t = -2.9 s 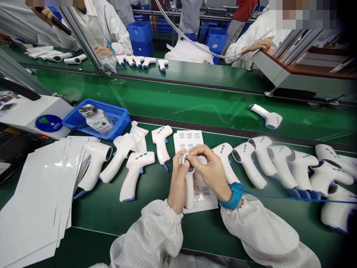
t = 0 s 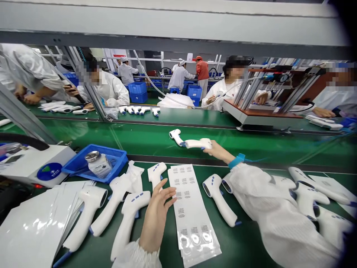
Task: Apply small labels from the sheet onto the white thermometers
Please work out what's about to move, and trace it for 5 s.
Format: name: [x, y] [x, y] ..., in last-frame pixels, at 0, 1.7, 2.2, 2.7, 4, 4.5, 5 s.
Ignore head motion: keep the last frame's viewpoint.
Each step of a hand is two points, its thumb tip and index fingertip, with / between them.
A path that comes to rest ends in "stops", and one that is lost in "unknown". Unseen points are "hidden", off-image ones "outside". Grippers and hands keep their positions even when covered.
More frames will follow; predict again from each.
white infrared thermometer: [199, 144] [134, 145] stops
white infrared thermometer: [177, 137] hidden outside outside [193, 228] stops

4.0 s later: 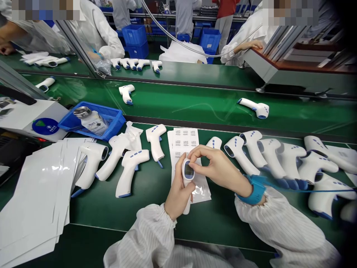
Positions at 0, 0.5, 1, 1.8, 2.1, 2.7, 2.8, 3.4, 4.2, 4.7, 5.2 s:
white infrared thermometer: [188, 181] [188, 181] [188, 182] [188, 181] [187, 181] [188, 168] [188, 168] [188, 181] [189, 185] [187, 183] [179, 183]
right hand: [193, 164]/[194, 166] [194, 164]/[193, 166] [194, 163]/[193, 166] [192, 162]/[192, 165] [189, 162]/[190, 160] [196, 167]/[198, 169] [196, 169]/[199, 174] [194, 177]/[197, 163] [191, 170]/[189, 164] [190, 181]/[182, 162] [191, 139]/[187, 135]

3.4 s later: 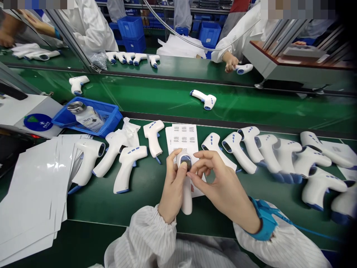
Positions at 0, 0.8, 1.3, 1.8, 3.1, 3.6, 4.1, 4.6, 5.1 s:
white infrared thermometer: [185, 176] [186, 179] [183, 178] [176, 178] [123, 74] stops
white infrared thermometer: [205, 99] [205, 99] [205, 99] [205, 99] [152, 82] [155, 115] [158, 148] [161, 181] [174, 176]
white infrared thermometer: hidden [246, 105] [246, 105] [246, 105] [231, 97] [214, 159] [268, 204] [275, 198] [275, 198]
left hand: [183, 159]/[181, 150] [196, 190]/[187, 151] [194, 187]/[186, 149] [182, 165]/[177, 148] [162, 88]/[157, 75] unknown
right hand: [191, 172]/[194, 158] [188, 165]/[187, 159] [187, 176]/[179, 157] [188, 135]/[185, 130] [221, 96]/[233, 92] [227, 156]/[211, 130] [300, 200]/[273, 180] [188, 177]/[185, 174] [186, 177]/[185, 180]

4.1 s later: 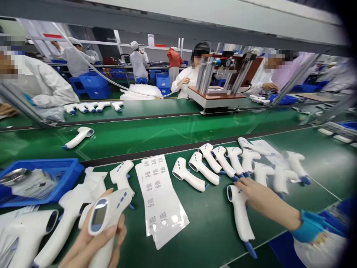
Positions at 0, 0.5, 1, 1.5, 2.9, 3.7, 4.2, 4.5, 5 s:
white infrared thermometer: [119, 190] [126, 234] [142, 219] [142, 217] [137, 216] [134, 217] [125, 210] [118, 225] [137, 180]
white infrared thermometer: [240, 210] [226, 204] stops
right hand: [255, 195]/[236, 186] [167, 214]/[163, 210] [165, 214]/[164, 218] [159, 204]/[159, 207] [151, 195]/[152, 198] [153, 194]/[152, 197] [147, 201]/[150, 193] [147, 206]/[142, 193] [152, 184]/[154, 177]

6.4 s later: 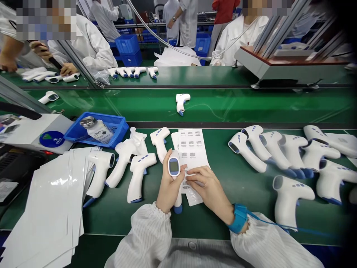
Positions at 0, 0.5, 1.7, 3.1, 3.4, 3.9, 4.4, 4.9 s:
white infrared thermometer: [175, 177] [177, 177] [198, 183] [198, 184] [198, 185] [196, 185] [196, 170] [194, 170]
left hand: [187, 167]/[172, 150] [187, 167]/[174, 149] [205, 181]/[193, 158] [198, 179]/[189, 160] [199, 180]/[190, 160] [197, 175]/[195, 162] [191, 170]/[192, 160] [190, 169]/[189, 158]
right hand: [190, 179]/[185, 181] [188, 178]/[185, 181] [205, 176]/[205, 179] [203, 170]/[203, 172] [203, 170]/[203, 171] [202, 171]/[202, 173] [203, 170]/[205, 171] [199, 179]/[203, 169]

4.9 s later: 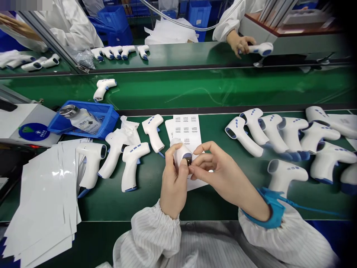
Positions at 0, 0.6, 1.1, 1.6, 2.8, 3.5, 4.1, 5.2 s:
white infrared thermometer: [184, 159] [186, 176] [187, 176] [185, 169] [182, 170] stops
left hand: [182, 157]/[182, 146] [193, 173]/[185, 146] [198, 185]/[185, 146] [191, 177]/[178, 141] [191, 177]/[178, 139] [192, 178]/[179, 139] [187, 164]/[178, 140] [185, 159]/[182, 146]
right hand: [190, 167]/[195, 157] [190, 151]/[189, 154] [184, 170]/[181, 153] [191, 152]/[193, 150] [186, 159]/[191, 153] [187, 158]/[192, 151] [185, 158]/[190, 145] [186, 152]/[188, 149]

